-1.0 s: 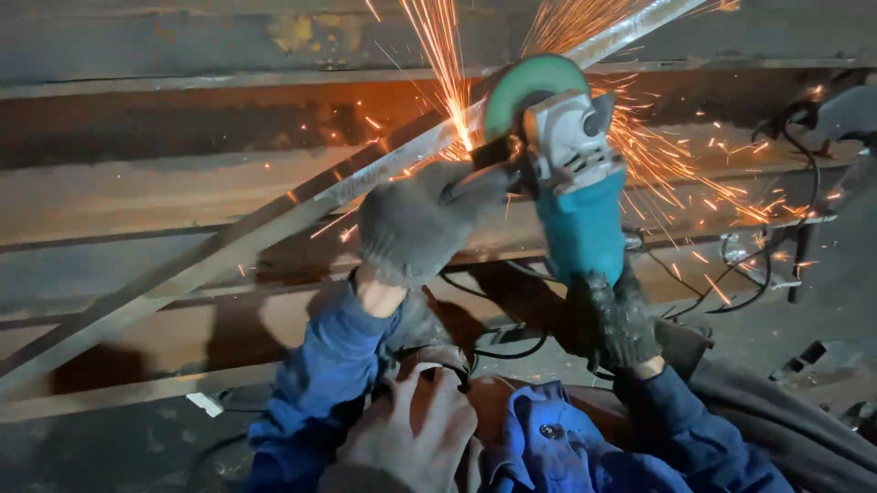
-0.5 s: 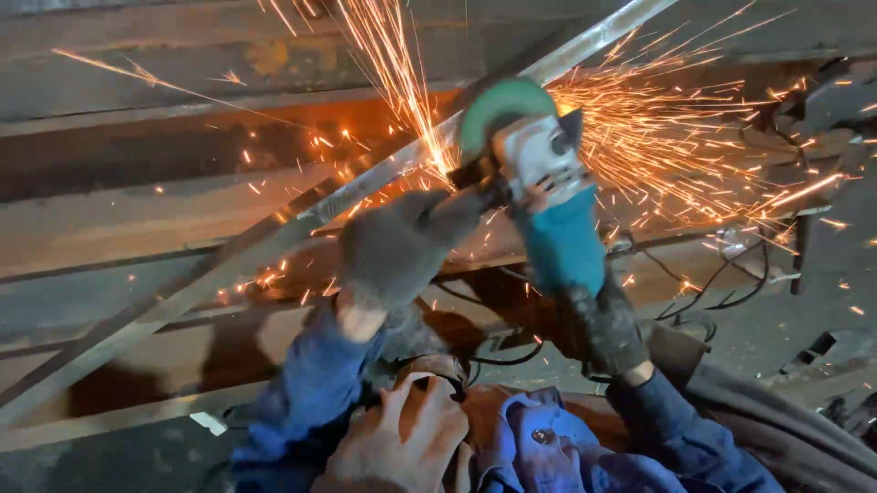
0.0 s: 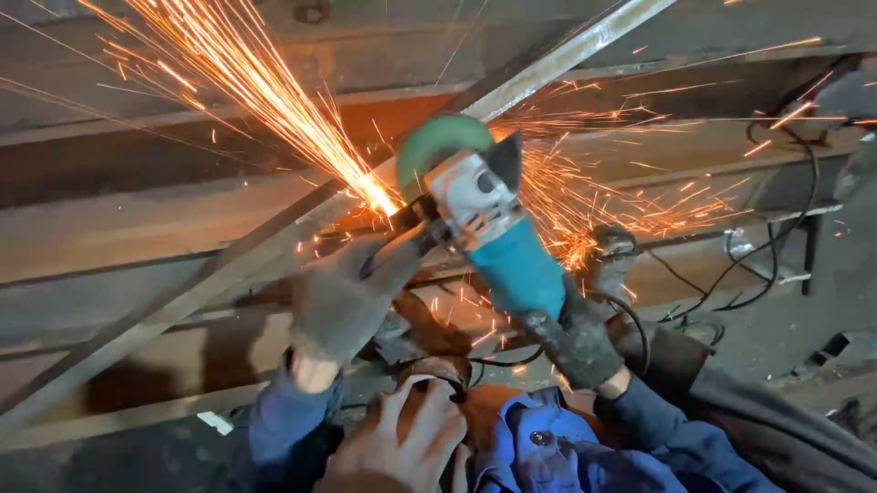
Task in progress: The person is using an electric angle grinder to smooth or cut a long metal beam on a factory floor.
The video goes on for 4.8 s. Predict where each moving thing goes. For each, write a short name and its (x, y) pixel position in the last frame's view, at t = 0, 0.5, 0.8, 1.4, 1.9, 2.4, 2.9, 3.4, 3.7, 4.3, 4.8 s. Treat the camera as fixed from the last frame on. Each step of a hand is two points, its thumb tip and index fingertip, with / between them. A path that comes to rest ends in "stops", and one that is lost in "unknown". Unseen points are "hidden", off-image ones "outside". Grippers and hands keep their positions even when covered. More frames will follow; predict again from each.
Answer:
teal angle grinder: (497, 240) (497, 251) (568, 209) (424, 287) (388, 300) (404, 298) (447, 282) (441, 290) (407, 313) (410, 309) (405, 306)
left hand: (415, 251)/(390, 257) (417, 261)/(404, 262) (490, 220)/(475, 224) (326, 317)/(324, 300) (287, 345)/(291, 329) (300, 349)/(296, 341) (335, 324)/(333, 312) (330, 329)/(330, 317) (306, 358)/(304, 340) (303, 359)/(303, 345) (293, 361)/(294, 338)
right hand: (532, 313)/(554, 265) (534, 323)/(554, 276) (593, 290)/(601, 260) (477, 356)/(508, 292) (452, 360)/(480, 296) (462, 360)/(489, 305) (495, 345)/(516, 294) (488, 356)/(513, 301) (466, 367)/(489, 308) (475, 365)/(501, 307) (470, 363)/(495, 311)

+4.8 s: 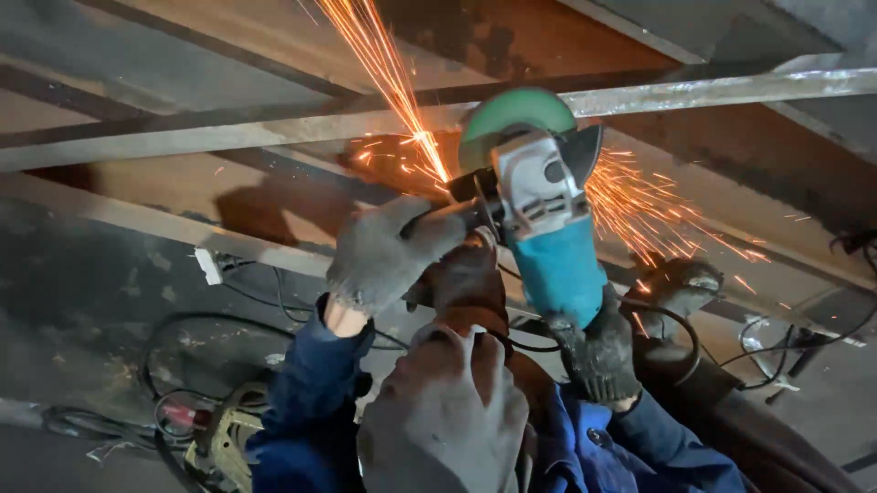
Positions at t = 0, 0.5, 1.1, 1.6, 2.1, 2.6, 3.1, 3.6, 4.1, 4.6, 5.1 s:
teal angle grinder: (550, 231) (551, 235) (652, 240) (623, 242) (586, 253) (684, 270) (675, 270) (737, 283) outside (858, 455) (763, 427)
left hand: (463, 227)/(451, 205) (458, 228)/(448, 212) (575, 218)/(561, 208) (548, 213)/(520, 214) (521, 228)/(498, 226) (676, 247)/(659, 228) (702, 208)/(722, 110) (580, 91)/(563, 67) (630, 15)/outside unknown
right hand: (556, 315)/(592, 279) (555, 318)/(592, 279) (599, 320)/(622, 290) (599, 325)/(631, 289) (569, 333)/(609, 302) (643, 333)/(629, 324) (646, 350)/(638, 329) (696, 364)/(674, 339) (783, 431)/(750, 394) (788, 471)/(769, 443) (733, 425)/(728, 408)

